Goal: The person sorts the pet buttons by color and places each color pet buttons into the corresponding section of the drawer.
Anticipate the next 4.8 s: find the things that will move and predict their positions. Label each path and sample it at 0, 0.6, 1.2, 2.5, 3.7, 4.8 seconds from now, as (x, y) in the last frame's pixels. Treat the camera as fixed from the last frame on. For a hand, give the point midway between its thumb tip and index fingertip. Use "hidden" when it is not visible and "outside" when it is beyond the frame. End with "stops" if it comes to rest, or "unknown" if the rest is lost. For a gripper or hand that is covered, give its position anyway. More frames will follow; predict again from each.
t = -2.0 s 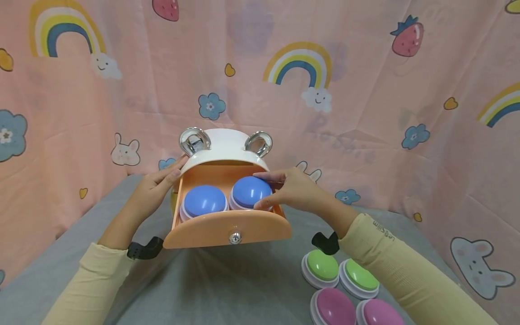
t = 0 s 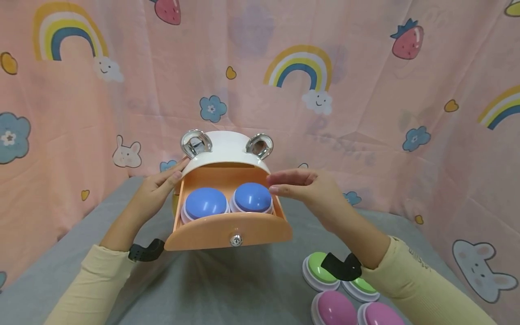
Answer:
orange drawer: (228, 217) (228, 217) (228, 217) (228, 217) (228, 216) (227, 203)
right hand: (276, 184) (271, 214) (261, 241) (247, 253) (238, 240) (237, 221)

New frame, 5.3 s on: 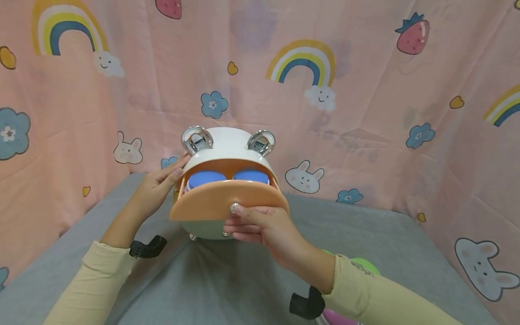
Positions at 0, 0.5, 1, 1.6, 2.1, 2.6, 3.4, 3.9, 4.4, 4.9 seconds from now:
orange drawer: (228, 195) (228, 191) (227, 186) (227, 182) (226, 179) stops
right hand: (238, 210) (236, 203) (235, 197) (235, 192) (235, 189) (235, 186) (235, 186) (238, 208) stops

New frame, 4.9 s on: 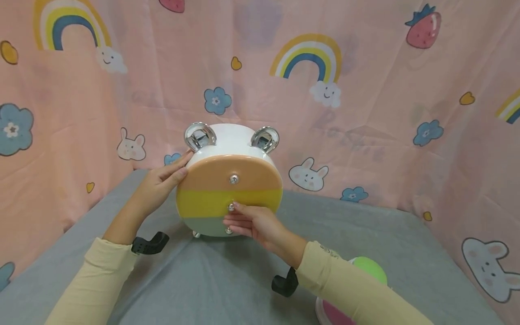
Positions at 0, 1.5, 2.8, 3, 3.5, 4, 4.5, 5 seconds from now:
yellow drawer: (229, 204) (231, 219) (231, 229) (232, 231) stops
right hand: (238, 206) (239, 236) (239, 257) (240, 259) (239, 263) (239, 265) (240, 268) (261, 275)

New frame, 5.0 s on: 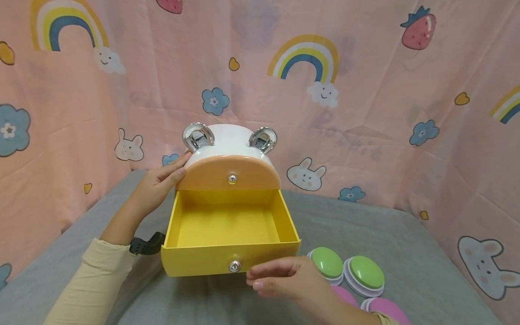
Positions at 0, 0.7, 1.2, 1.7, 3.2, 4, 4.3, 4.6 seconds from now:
green pet button: (326, 265) (326, 265) (326, 265) (326, 265) (323, 231) (307, 205) (288, 205) (271, 204)
right hand: (260, 274) (323, 250) (331, 245) (334, 250) (330, 224) (313, 196) (294, 197) (279, 197)

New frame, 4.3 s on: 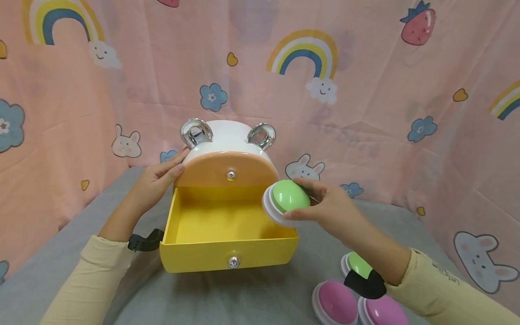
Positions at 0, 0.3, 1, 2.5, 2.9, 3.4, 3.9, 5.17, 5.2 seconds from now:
green pet button: (287, 202) (271, 201) (239, 208) (202, 219) (200, 223) (198, 226) stops
right hand: (293, 193) (278, 194) (246, 201) (208, 212) (206, 215) (203, 221) (204, 225) (230, 213) (233, 213)

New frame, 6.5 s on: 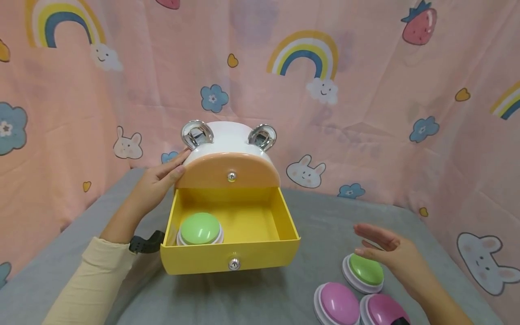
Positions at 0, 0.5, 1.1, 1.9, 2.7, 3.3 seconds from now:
green pet button: (363, 272) (363, 272) (363, 272) (364, 272) (361, 255) (334, 226)
right hand: (361, 234) (380, 247) (381, 260) (376, 266) (373, 249) (347, 220)

